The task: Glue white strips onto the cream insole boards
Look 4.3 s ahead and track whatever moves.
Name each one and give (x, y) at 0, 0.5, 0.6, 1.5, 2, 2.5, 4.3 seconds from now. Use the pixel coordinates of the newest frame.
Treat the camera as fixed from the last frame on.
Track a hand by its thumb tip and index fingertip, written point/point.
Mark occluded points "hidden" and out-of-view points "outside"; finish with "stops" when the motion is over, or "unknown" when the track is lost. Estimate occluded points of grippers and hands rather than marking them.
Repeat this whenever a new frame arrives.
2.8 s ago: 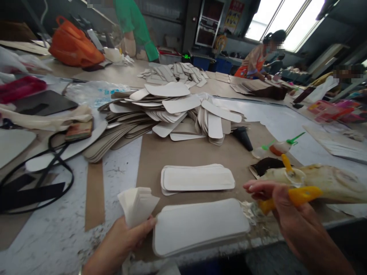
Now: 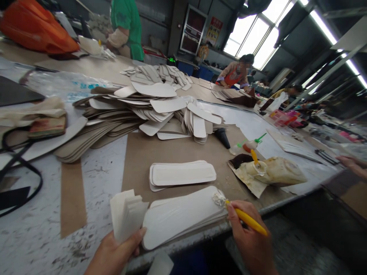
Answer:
yellow-handled glue brush: (241, 214) (198, 209) (174, 216) (259, 203) (168, 211) (160, 211) (231, 197)
bundle of white strips: (127, 218) (108, 220) (115, 223) (106, 235) (124, 214) (128, 209) (131, 208)
white strip: hidden hidden hidden (246, 198) (207, 235) (199, 235) (187, 214)
left hand: (147, 226)/(135, 250) (130, 225)/(135, 235) (139, 229)/(142, 242) (136, 227)/(136, 232) (145, 223)/(142, 227) (148, 218)/(141, 232) (151, 219)/(139, 244)
right hand: (229, 208)/(226, 207) (173, 216)/(170, 222) (157, 222)/(156, 224) (241, 204)/(234, 206) (166, 220)/(172, 225) (164, 217)/(168, 218) (221, 198)/(224, 205)

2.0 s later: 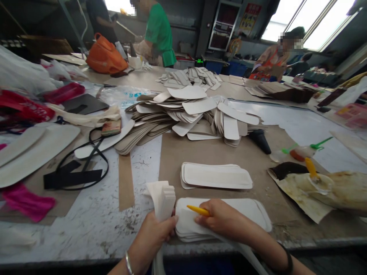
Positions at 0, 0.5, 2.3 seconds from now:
yellow-handled glue brush: (199, 211) (191, 209) (274, 213)
white strip: (244, 248) (233, 245) (218, 218)
left hand: (180, 216)/(176, 220) (182, 213)/(176, 223) (184, 214)/(174, 234)
right hand: (198, 219)/(203, 226) (195, 215)/(198, 218) (260, 211)/(263, 220)

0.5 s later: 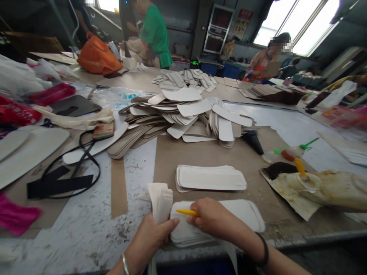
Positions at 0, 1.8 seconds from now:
yellow-handled glue brush: (188, 212) (269, 215)
white strip: (229, 248) (215, 222)
left hand: (178, 217)/(172, 228) (180, 218)/(170, 240)
right hand: (191, 219)/(194, 221) (255, 213)/(259, 222)

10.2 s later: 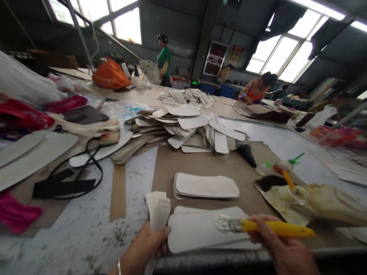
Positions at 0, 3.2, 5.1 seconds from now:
bundle of white strips: (158, 213) (147, 220) (156, 229)
left hand: (173, 226)/(170, 242) (166, 231)/(169, 254) (179, 248)/(176, 264)

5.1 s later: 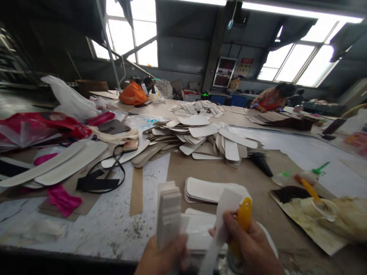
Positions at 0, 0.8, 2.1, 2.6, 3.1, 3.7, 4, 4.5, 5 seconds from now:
yellow-handled glue brush: (242, 225) (198, 222) (253, 233) (275, 233) (280, 237) (280, 240) (276, 236) (273, 220) (303, 217)
bundle of white strips: (169, 218) (167, 214) hidden hidden hidden (163, 214) (165, 207) (171, 196) (169, 197)
cream insole board: (215, 233) (215, 233) (215, 239) (217, 240) (217, 232) (213, 235) (214, 228) (216, 214) (213, 191)
white strip: (221, 228) (239, 261) (213, 242) (215, 241) (217, 234) (213, 236) (213, 230) (216, 215) (213, 191)
left hand: (189, 234)/(186, 252) (183, 222)/(180, 231) unknown
right hand: (227, 216)/(222, 222) (196, 229)/(202, 236) (256, 235)/(258, 240) (269, 231)/(270, 239) (258, 225)/(263, 239) (259, 228)/(263, 245) (255, 224)/(260, 242) (255, 208)/(265, 230) (284, 196)/(274, 206)

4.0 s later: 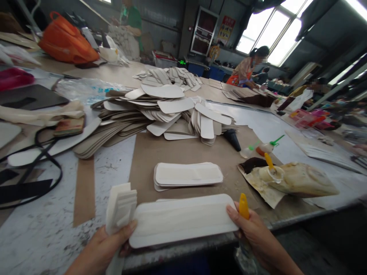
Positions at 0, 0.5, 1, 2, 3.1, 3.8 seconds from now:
yellow-handled glue brush: (244, 214) (242, 198) (269, 195) (214, 225) (241, 237) (168, 222)
bundle of white strips: (120, 210) (128, 195) (129, 193) (148, 204) (123, 206) (125, 223)
cream insole board: (183, 220) (187, 204) (185, 176) stops
white strip: (183, 220) (187, 204) (185, 176) stops
left hand: (140, 220)/(127, 245) (148, 202)/(137, 217) (150, 200)/(144, 205) (157, 224)/(154, 225) (146, 216)/(142, 227) (153, 237)/(151, 240)
right hand: (226, 206)/(228, 220) (227, 190)/(233, 207) (256, 176)/(244, 184) (198, 220)/(199, 222) (221, 219)/(214, 225) (153, 217)/(154, 227)

